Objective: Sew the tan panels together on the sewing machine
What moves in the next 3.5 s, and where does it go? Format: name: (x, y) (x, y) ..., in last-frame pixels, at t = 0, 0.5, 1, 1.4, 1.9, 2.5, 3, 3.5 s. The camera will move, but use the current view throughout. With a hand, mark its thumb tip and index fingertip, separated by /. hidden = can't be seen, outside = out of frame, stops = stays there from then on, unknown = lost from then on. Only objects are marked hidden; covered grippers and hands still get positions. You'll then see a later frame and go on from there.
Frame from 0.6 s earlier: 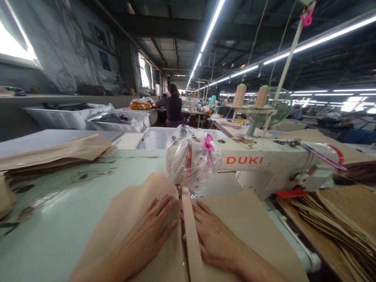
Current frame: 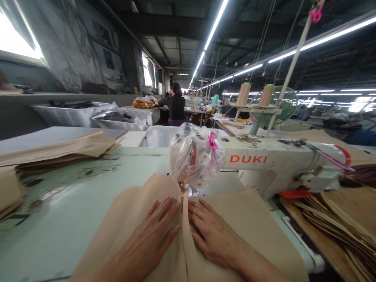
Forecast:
tan fabric panels with zipper: (183, 235) (184, 237) (187, 228) (188, 212) (187, 208) (186, 238) (194, 253) (197, 254)
left hand: (176, 229)/(180, 205) (174, 237)/(181, 211) (179, 242)/(185, 209) (184, 227)/(188, 197) (182, 226)/(187, 197) unknown
right hand: (191, 233)/(178, 213) (193, 234)/(179, 214) (200, 208)/(189, 202) (192, 209)/(181, 197) (192, 209)/(183, 195) outside outside outside

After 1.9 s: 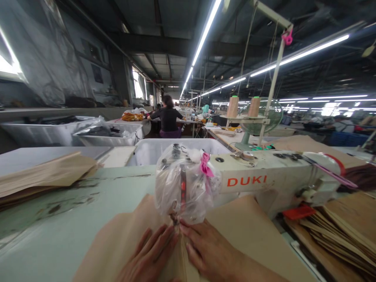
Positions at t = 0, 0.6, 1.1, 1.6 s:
tan fabric panels with zipper: (182, 249) outside outside outside
right hand: (188, 249)/(177, 229) outside outside outside

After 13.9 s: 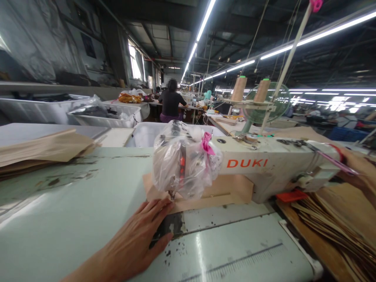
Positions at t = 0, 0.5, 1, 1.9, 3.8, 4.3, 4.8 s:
tan fabric panels with zipper: (197, 200) (196, 200) (196, 200) (204, 194) (215, 256) outside (227, 273)

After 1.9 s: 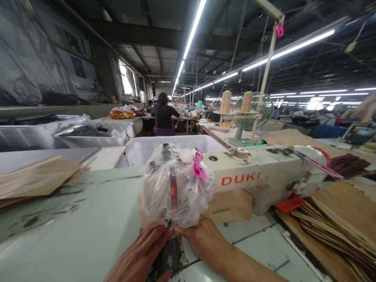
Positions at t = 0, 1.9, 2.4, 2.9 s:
tan fabric panels with zipper: (203, 214) outside outside outside
right hand: (176, 233)/(165, 229) outside outside outside

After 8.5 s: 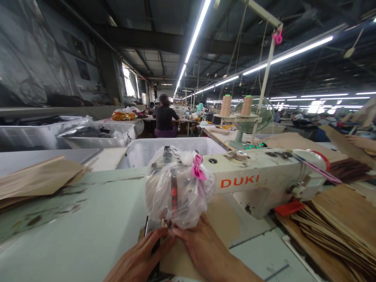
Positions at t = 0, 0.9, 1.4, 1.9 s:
tan fabric panels with zipper: (206, 229) (197, 230) (198, 223) (195, 262)
left hand: (170, 275)/(179, 236) (169, 268)/(175, 227) (173, 268)/(180, 229) (152, 253)/(160, 242)
right hand: (178, 238)/(163, 230) (184, 234)/(174, 220) (184, 233)/(178, 223) (178, 225)/(175, 214)

